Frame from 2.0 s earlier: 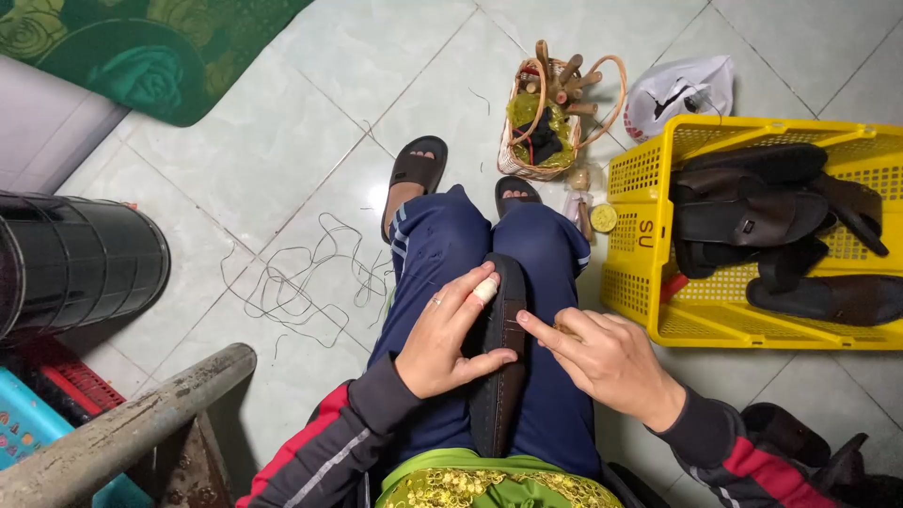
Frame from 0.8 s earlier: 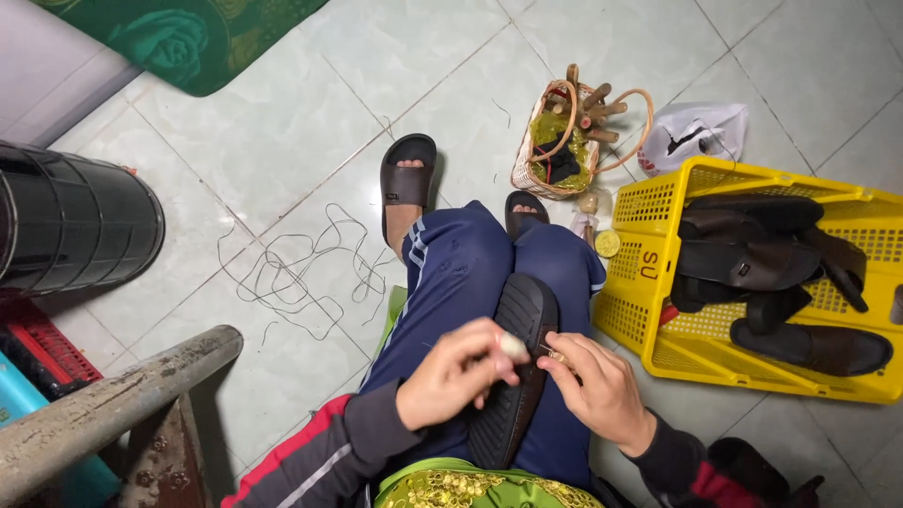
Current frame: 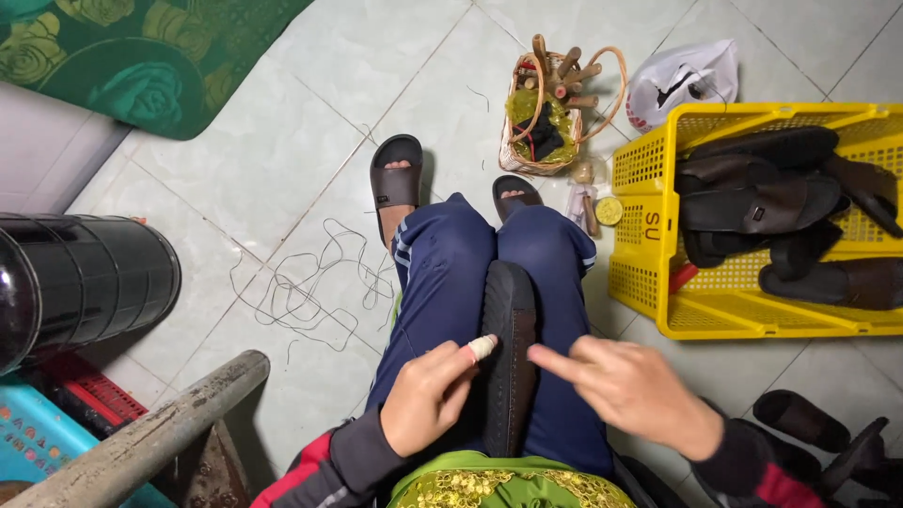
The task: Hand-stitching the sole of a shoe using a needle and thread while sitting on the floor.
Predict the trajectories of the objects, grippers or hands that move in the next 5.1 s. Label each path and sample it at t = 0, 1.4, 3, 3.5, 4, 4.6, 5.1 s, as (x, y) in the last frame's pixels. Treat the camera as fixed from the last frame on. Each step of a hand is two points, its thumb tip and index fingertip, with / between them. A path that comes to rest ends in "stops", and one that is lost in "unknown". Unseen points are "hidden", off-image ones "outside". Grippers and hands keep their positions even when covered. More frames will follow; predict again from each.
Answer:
wooden-handled stitching awl: (571, 364) (640, 350) hidden hidden hidden (559, 334) (555, 328)
dark stitching thread: (508, 349) (554, 315) (519, 328) (519, 328) hidden hidden (486, 316)
left hand: (466, 378)/(491, 340) (504, 361)/(478, 308) (503, 327)/(494, 269) (494, 297)/(489, 259) (493, 299)/(488, 272) (477, 310)/(478, 281) (499, 350)/(482, 285)
right hand: (577, 374)/(535, 347) (656, 336)/(638, 307) unknown

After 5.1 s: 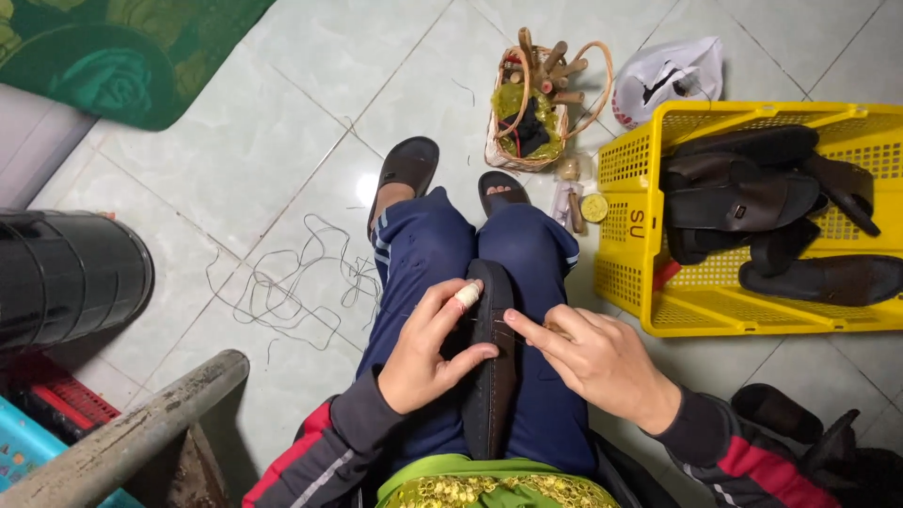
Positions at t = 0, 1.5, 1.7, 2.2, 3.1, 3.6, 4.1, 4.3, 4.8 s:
wooden-handled stitching awl: (553, 330) (526, 330) (528, 324) (543, 355) (533, 343) (604, 341) (557, 356) (565, 352) (570, 310)
dark stitching thread: (483, 317) (482, 320) (478, 312) (484, 327) (501, 339) (517, 332) (490, 327) (496, 317) (443, 265)
left hand: (496, 352)/(479, 286) (465, 331)/(472, 324) (473, 338)/(467, 309) (459, 350)/(472, 314) (497, 347)/(486, 343) (494, 360)/(470, 309) (443, 278)/(469, 302) (473, 240)/(500, 263) (375, 212)/(381, 200)
right hand: (543, 340)/(509, 313) (513, 340)/(516, 317) (521, 338)/(508, 313) (546, 372)/(512, 341) (539, 357)/(529, 336) (597, 343)/(573, 315) (530, 367)/(520, 359) (535, 365)/(524, 360) (542, 335)/(529, 305)

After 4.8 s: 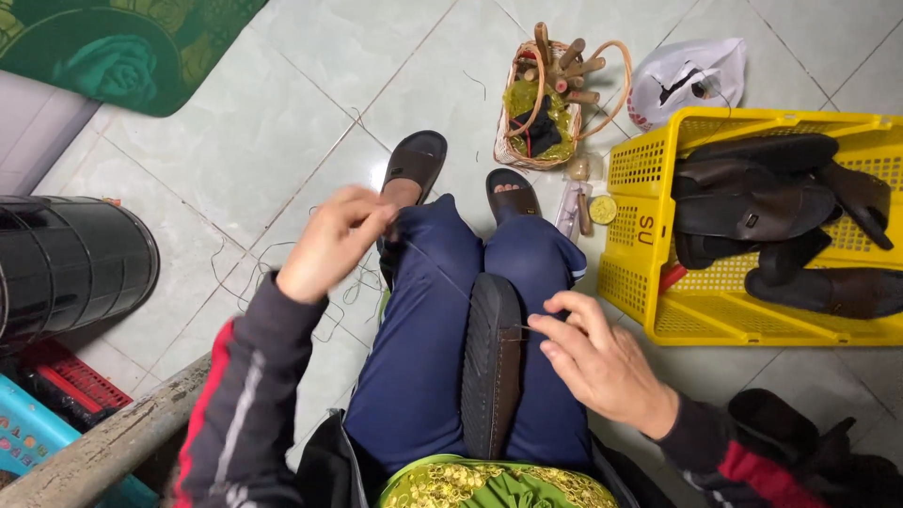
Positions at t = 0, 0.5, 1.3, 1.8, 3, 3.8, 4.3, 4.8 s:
wooden-handled stitching awl: (576, 327) (552, 337) (511, 338) (592, 328) hidden (554, 370) (554, 348) (559, 358)
dark stitching thread: (449, 279) (488, 332) (480, 341) (497, 333) (519, 338) (506, 329) (497, 277) (478, 322)
left hand: (381, 223)/(387, 210) (488, 366)/(471, 318) (461, 366)/(466, 364) (471, 342)/(470, 320) (490, 360)/(473, 313) (474, 220)/(506, 232) (454, 125)/(489, 141) (448, 344)/(455, 288)
right hand: (546, 350)/(535, 320) (543, 345)/(511, 326) (513, 346)/(493, 321) (602, 335)/(544, 310) (566, 353)/(554, 310) (526, 375)/(515, 368) (526, 352)/(517, 343) (538, 368)/(519, 335)

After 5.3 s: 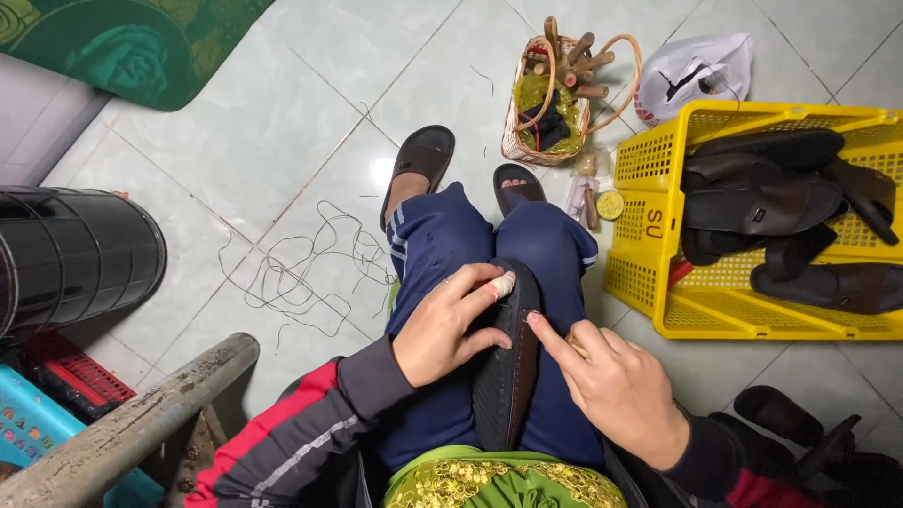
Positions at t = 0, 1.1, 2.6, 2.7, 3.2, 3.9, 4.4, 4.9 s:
dark sandal with brown strap: (505, 356) (492, 355) (499, 371) (498, 364) (494, 361) stops
wooden-handled stitching awl: (576, 344) (536, 329) (576, 342) (575, 333) (542, 327) (525, 387) (542, 386) (556, 374)
dark stitching thread: (508, 303) (496, 290) (522, 324) (525, 319) (512, 308) (420, 305) (498, 376) (508, 342)
left hand: (508, 344)/(510, 280) (479, 286)/(487, 278) (510, 355)/(496, 298) (509, 358)/(494, 301) (508, 353)/(486, 305) (336, 286)/(321, 288) (452, 377)/(477, 385) (485, 363)/(466, 326)
right hand: (569, 356)/(533, 314) (525, 335)/(524, 314) (539, 325)/(543, 318) (542, 314)/(539, 308) (535, 310)/(522, 294) (513, 386)/(503, 377) (518, 379)/(513, 375) (529, 373)/(523, 370)

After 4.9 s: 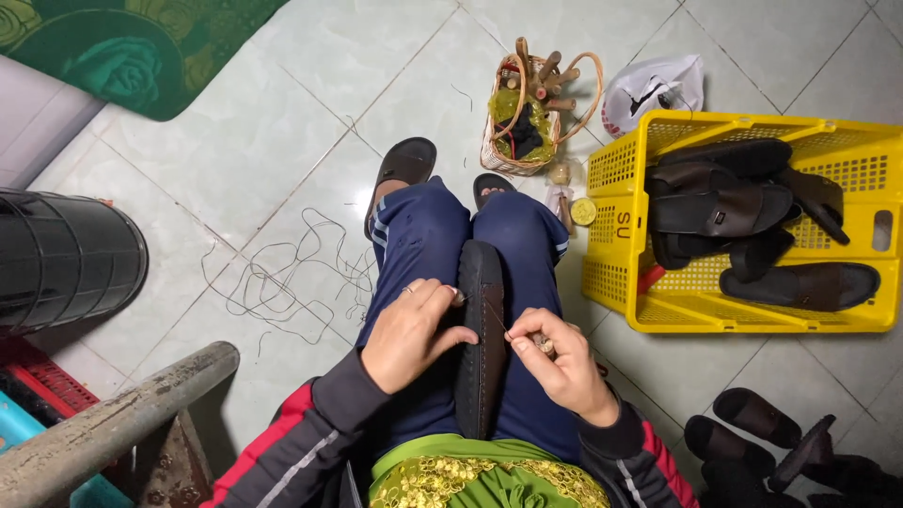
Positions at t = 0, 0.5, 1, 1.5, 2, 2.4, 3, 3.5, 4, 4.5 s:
dark sandal with brown strap: (480, 341) (485, 336) (486, 321) (488, 319) (482, 331) (481, 332) (481, 335) (490, 330) stops
wooden-handled stitching awl: (542, 344) (616, 331) (639, 335) (661, 338) (545, 304) (549, 308) (552, 305) (559, 288) (557, 253) hidden
red thread snips: (578, 354) (572, 346) (568, 340) (643, 307) (511, 284) (514, 290) (513, 290) (511, 320) (533, 311) (558, 301)
dark stitching thread: (497, 316) (460, 294) (455, 290) (450, 286) (443, 282) (438, 283) (438, 287) (467, 292) stops
left hand: (475, 337)/(456, 301) (389, 293)/(389, 302) (509, 312)/(505, 269) (487, 276)/(478, 274) (502, 321)/(495, 318) (496, 320)/(488, 321) (498, 334)/(497, 334) (443, 309)/(434, 281) (458, 317)/(447, 317) (446, 300)/(438, 300)
right hand: (517, 345)/(511, 342) (586, 322)/(584, 310) (577, 350)/(576, 331) (626, 320)/(633, 290) (500, 294)/(503, 263) (502, 301)/(506, 269) (507, 297)/(512, 277) (518, 307)/(515, 278) (503, 272)/(506, 275) (551, 284)/(546, 262)

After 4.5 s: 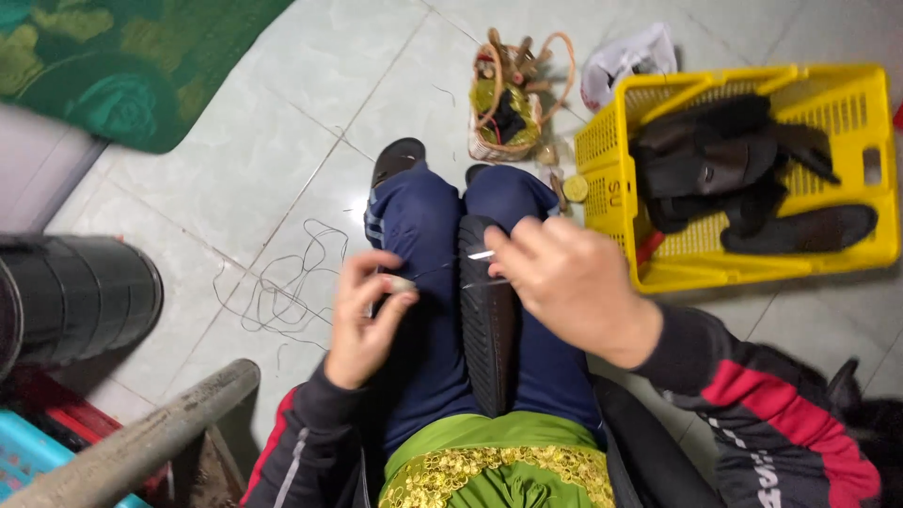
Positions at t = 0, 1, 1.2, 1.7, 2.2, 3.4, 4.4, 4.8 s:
dark sandal with brown strap: (487, 316) (487, 316) (487, 316) (477, 314) (464, 300) (465, 297) (459, 294) (457, 289)
wooden-handled stitching awl: hidden hidden hidden hidden hidden (533, 345) (527, 374) (501, 369)
red thread snips: (491, 257) (559, 311) (576, 315) stops
dark stitching thread: (440, 275) (405, 261) (409, 257) (403, 259) stops
left hand: (414, 288)/(407, 290) (412, 306)/(410, 301) (431, 302)/(430, 300) (455, 311)/(453, 317) (434, 297)/(440, 290) (456, 325)/(459, 318) (476, 395)/(455, 320) (482, 393)/(462, 327)
right hand: (507, 253)/(497, 232) (569, 318)/(568, 318) (577, 292)/(585, 275) (456, 227)/(453, 197) (494, 395)/(487, 370) (502, 354)/(496, 303) (531, 383)/(484, 359) (498, 382)/(488, 362)

